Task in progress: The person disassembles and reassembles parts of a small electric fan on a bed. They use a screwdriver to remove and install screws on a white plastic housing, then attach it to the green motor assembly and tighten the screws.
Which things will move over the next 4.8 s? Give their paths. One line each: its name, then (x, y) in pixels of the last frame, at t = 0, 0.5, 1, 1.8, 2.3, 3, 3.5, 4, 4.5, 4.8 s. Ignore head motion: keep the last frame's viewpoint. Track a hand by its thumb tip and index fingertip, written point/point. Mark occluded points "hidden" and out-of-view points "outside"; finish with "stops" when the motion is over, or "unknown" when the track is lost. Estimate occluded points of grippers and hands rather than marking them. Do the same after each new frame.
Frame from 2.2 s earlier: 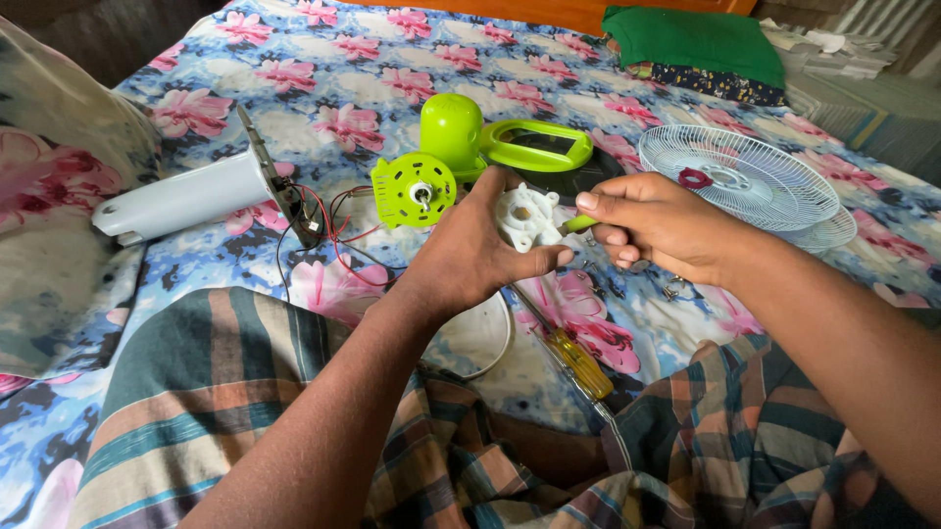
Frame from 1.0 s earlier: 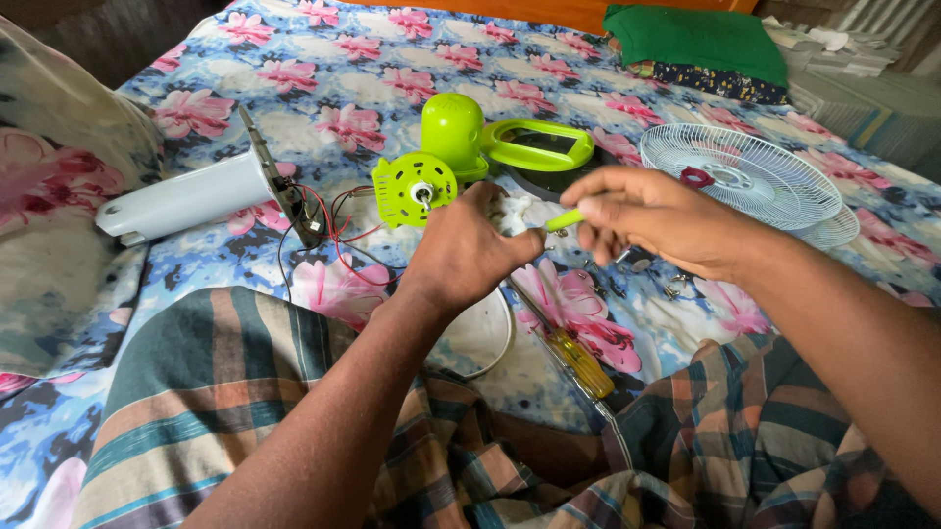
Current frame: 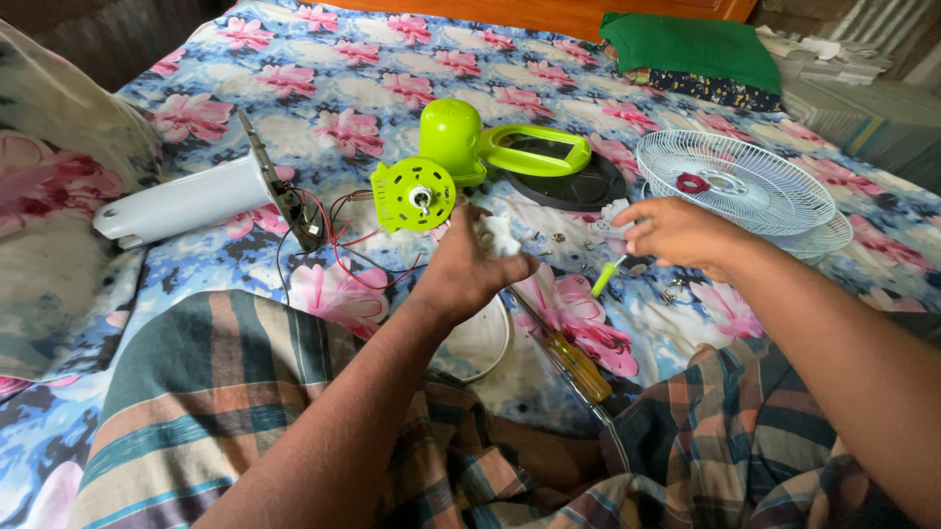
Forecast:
white plastic gearbox housing: (500, 237) (530, 218) (552, 208) (573, 190) (554, 176) (567, 194) (592, 168) (608, 166) (597, 166) (586, 186)
green and black fan motor assembly: (413, 195) (413, 195) (413, 195) (395, 193) (363, 162) (370, 100) (465, 170) (504, 180) (498, 177) (512, 187)
left hand: (535, 262)/(490, 202) (556, 250)/(529, 201) (530, 248)/(524, 188) (454, 211)/(425, 177) (392, 219)/(344, 125) (359, 80)/(373, 84) (412, 163)/(481, 172) (462, 169)/(505, 185) (464, 166)/(491, 178) (486, 179)/(509, 182)
right hand: (628, 249)/(614, 231) (562, 225)/(536, 214) (571, 229)/(550, 217) (579, 172)/(565, 184) (561, 153)/(543, 168) (577, 167)/(557, 187) (615, 162)/(604, 161) (618, 168)/(625, 151) (630, 154)/(602, 162) (595, 187)/(596, 170)

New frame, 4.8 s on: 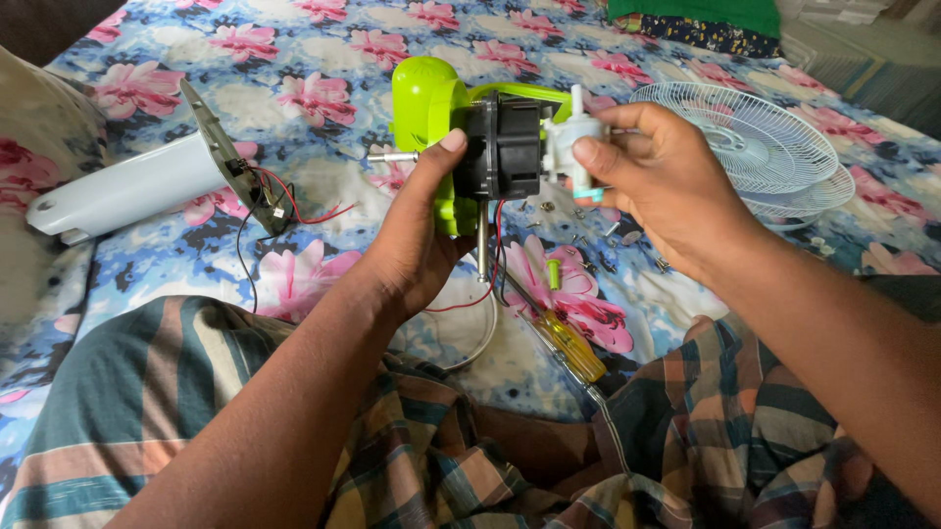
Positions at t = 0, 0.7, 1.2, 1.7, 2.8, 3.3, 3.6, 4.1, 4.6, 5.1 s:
white plastic gearbox housing: (575, 147) (573, 156) (554, 144) (560, 146) (492, 266) (485, 274) (471, 253) (462, 255) stops
green and black fan motor assembly: (485, 151) (486, 154) (475, 154) (487, 171) (456, 230) (456, 243) (430, 254) (421, 259) stops
left hand: (452, 142)/(484, 146) (454, 146)/(491, 154) (431, 140)/(477, 150) (435, 149)/(478, 169) (486, 222)/(434, 174) (496, 253)/(432, 186) (469, 226)/(407, 212) (459, 230)/(408, 234) (459, 231)/(406, 206) (458, 231)/(410, 205)
right hand: (586, 148)/(586, 127) (582, 159)/(584, 138) (584, 151)/(574, 127) (617, 121)/(546, 131) (521, 266)/(513, 180) (512, 265)/(504, 195) (494, 261)/(495, 234) (486, 270)/(489, 287) (487, 271)/(485, 296) (486, 270)/(480, 306)

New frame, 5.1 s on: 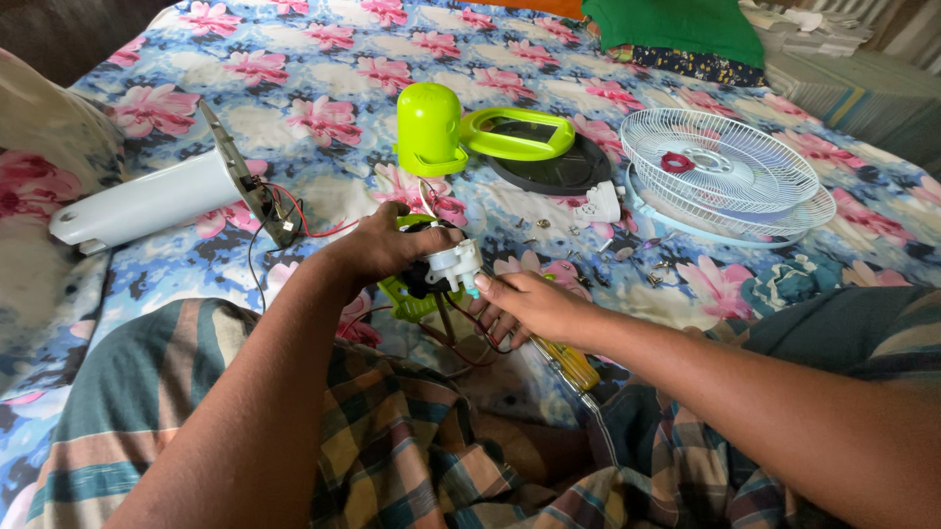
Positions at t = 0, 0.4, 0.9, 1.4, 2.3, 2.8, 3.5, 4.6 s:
left hand: (455, 241)/(411, 219) (456, 241)/(414, 224) (455, 238)/(404, 215) (459, 231)/(410, 211) (463, 288)/(447, 230) (459, 276)/(433, 227) stops
right hand: (480, 279)/(475, 313) (503, 266)/(509, 294) (601, 232)/(597, 225) (591, 256)/(587, 257) (571, 264)/(570, 263) (620, 267)/(606, 258) (585, 288)/(580, 279) (605, 261)/(595, 252)

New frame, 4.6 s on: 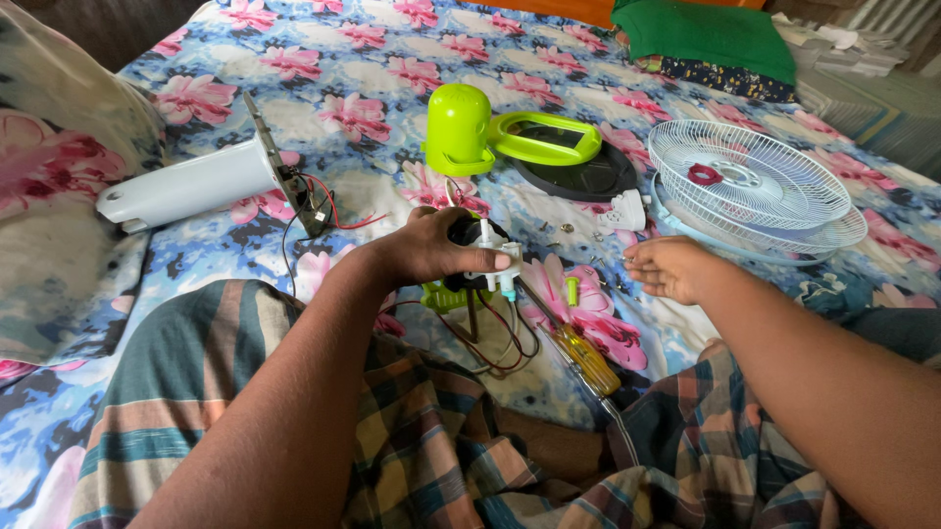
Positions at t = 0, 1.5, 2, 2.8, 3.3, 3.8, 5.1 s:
white plastic gearbox housing: (500, 260) (506, 267) (514, 267) (511, 262) (505, 256) (526, 264) (528, 268)
slim silver screwdriver: (584, 379) (584, 379) (584, 379) (584, 379) (586, 321) (589, 242) (582, 256)
left hand: (501, 265)/(468, 222) (506, 277)/(481, 223) (518, 283)/(485, 225) (518, 271)/(471, 220) (515, 271)/(454, 203) (538, 289)/(517, 221) (543, 292)/(522, 233)
right hand: (635, 263)/(625, 254) (523, 231)/(521, 224) (520, 242)/(513, 234) (562, 247)/(544, 244) (572, 366)/(582, 360) (607, 259)/(589, 243) (594, 258)/(599, 262)

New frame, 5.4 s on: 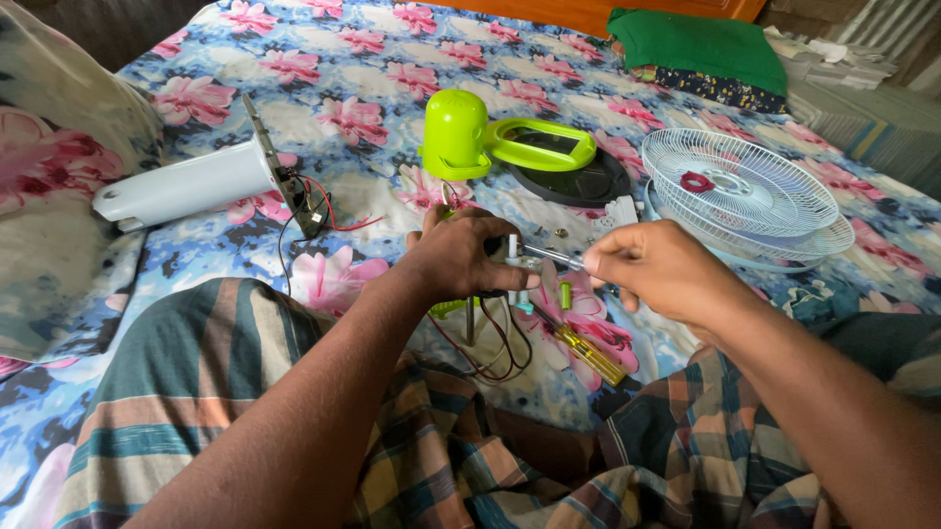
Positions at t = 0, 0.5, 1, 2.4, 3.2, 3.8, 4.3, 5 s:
white plastic gearbox housing: (520, 270) (524, 270) (524, 272) (542, 281) (549, 281) (541, 274) (514, 258) (497, 251)
green and black fan motor assembly: (465, 264) (466, 263) (466, 263) (486, 261) (492, 259) (489, 255) (463, 258) (454, 256)
slim silver screwdriver: (575, 262) (578, 254) (591, 273) (606, 298) (576, 274) (601, 284) (627, 339) (591, 348)
left hand: (533, 294)/(513, 236) (534, 297)/(517, 238) (534, 299)/(520, 239) (544, 322)/(538, 252) (552, 324)/(547, 255) (540, 311)/(538, 245) (528, 267)/(491, 220) (492, 293)/(477, 214)
right hand: (588, 262)/(590, 272) (588, 263)/(584, 257) (588, 261)/(588, 270) (582, 291)/(571, 308) (582, 281)/(572, 290) (584, 264)/(569, 281) (592, 326)/(594, 328) (645, 282)/(635, 277)

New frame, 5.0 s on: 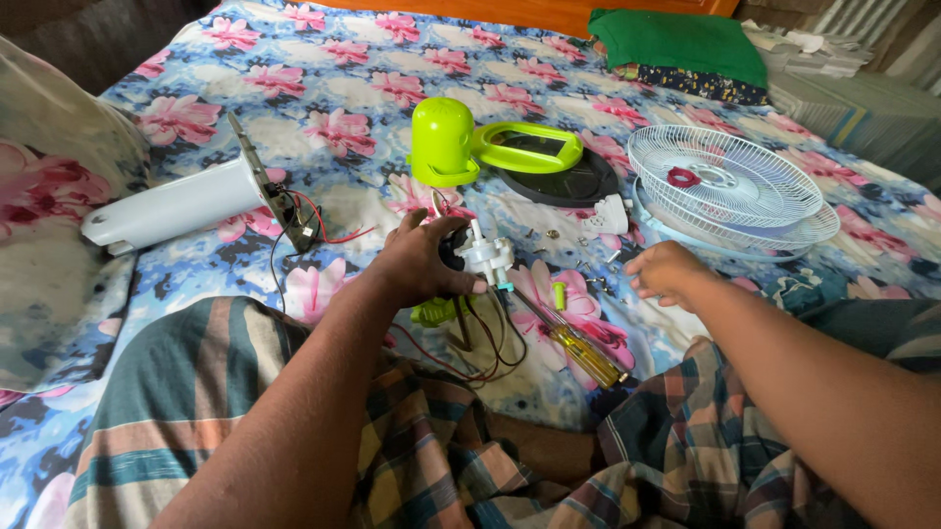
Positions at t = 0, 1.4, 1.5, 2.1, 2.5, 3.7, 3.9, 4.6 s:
white plastic gearbox housing: (487, 257) (503, 254) (502, 254) (514, 263) (511, 268) (504, 246) (526, 256) (566, 282)
green and black fan motor assembly: (444, 264) (459, 255) (458, 257) (473, 261) (474, 265) (451, 253) (470, 254) (528, 253)
left hand: (483, 299)/(465, 221) (488, 298)/(463, 215) (488, 298)/(463, 216) (493, 302)/(484, 223) (496, 307)/(492, 227) (492, 279)/(461, 221) (504, 287)/(480, 215) (527, 286)/(544, 220)
right hand: (636, 280)/(626, 275) (514, 263)/(511, 258) (517, 262)/(514, 257) (522, 282)/(518, 274) (519, 289)/(515, 282) (605, 292)/(602, 298) (577, 283)/(569, 292) (578, 287)/(546, 294)

